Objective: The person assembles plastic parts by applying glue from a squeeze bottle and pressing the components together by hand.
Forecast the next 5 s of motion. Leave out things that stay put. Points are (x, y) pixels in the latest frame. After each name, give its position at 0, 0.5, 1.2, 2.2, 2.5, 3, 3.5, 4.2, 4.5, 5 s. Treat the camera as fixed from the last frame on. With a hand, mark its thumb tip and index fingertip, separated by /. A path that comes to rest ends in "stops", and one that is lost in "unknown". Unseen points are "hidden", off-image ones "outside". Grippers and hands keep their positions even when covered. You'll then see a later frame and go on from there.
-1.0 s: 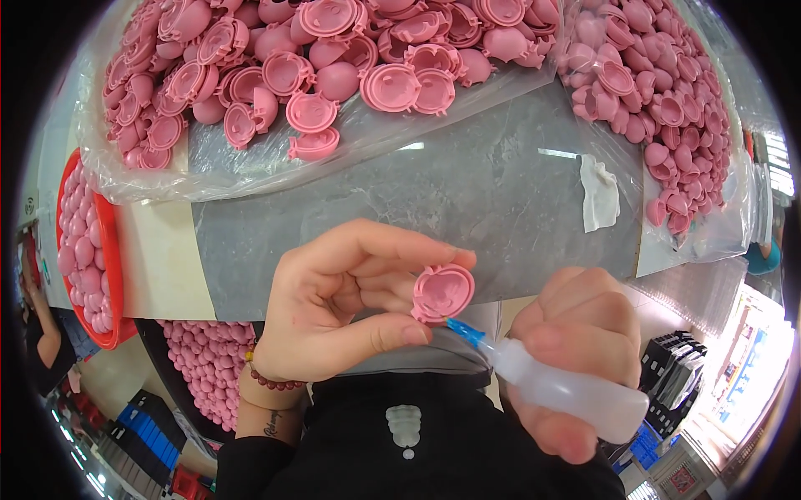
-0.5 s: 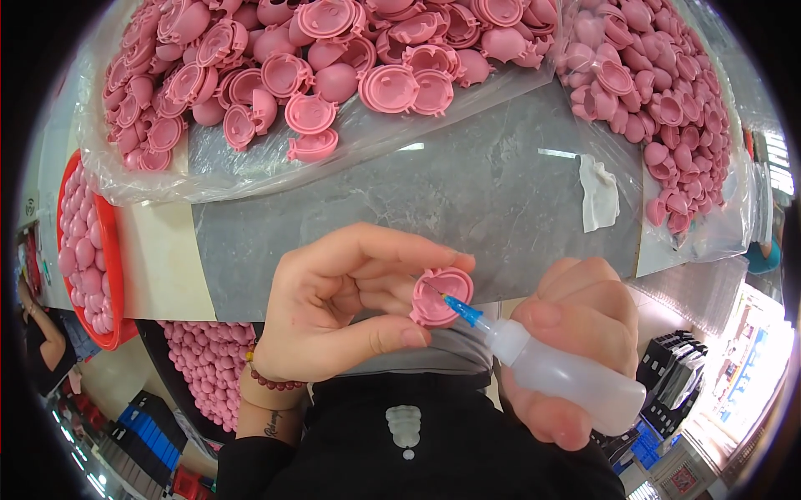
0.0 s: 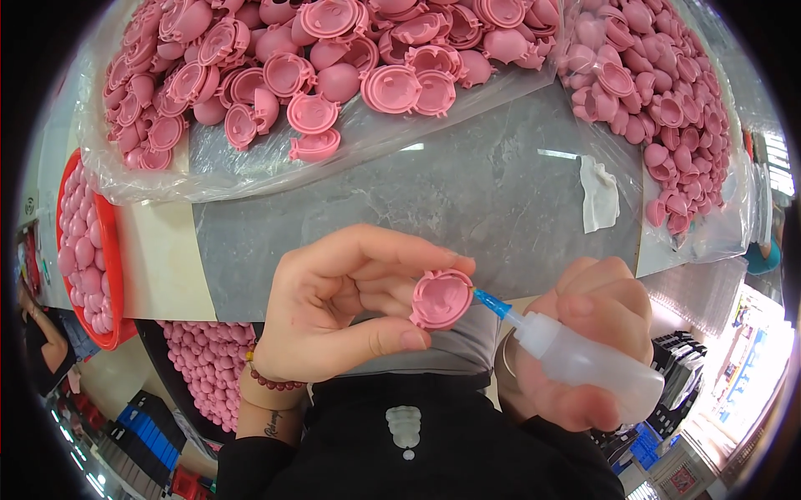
translucent glue squeeze bottle with blue nozzle: (584, 361) (574, 386) hidden (583, 164) (536, 149) stops
pink plastic half shell with ridged rim: (442, 299) (431, 289) (435, 291) (424, 297) (374, 281) (422, 277) (436, 288) (446, 300) (444, 300) (434, 319)
pink domed plastic cover piece: hidden hidden hidden hidden hidden (579, 249) (530, 230) (470, 304) (463, 303) (439, 324)
left hand: (424, 340)/(435, 256) (419, 332)/(415, 248) (432, 336)/(407, 243) (402, 318)/(425, 235) (359, 329)/(378, 235) (413, 324)/(403, 230) (437, 344)/(412, 236) (451, 362)/(441, 267) (450, 363)/(438, 267) (441, 394)/(423, 280)
right hand: (583, 464)/(570, 301) (577, 467)/(554, 328) unknown

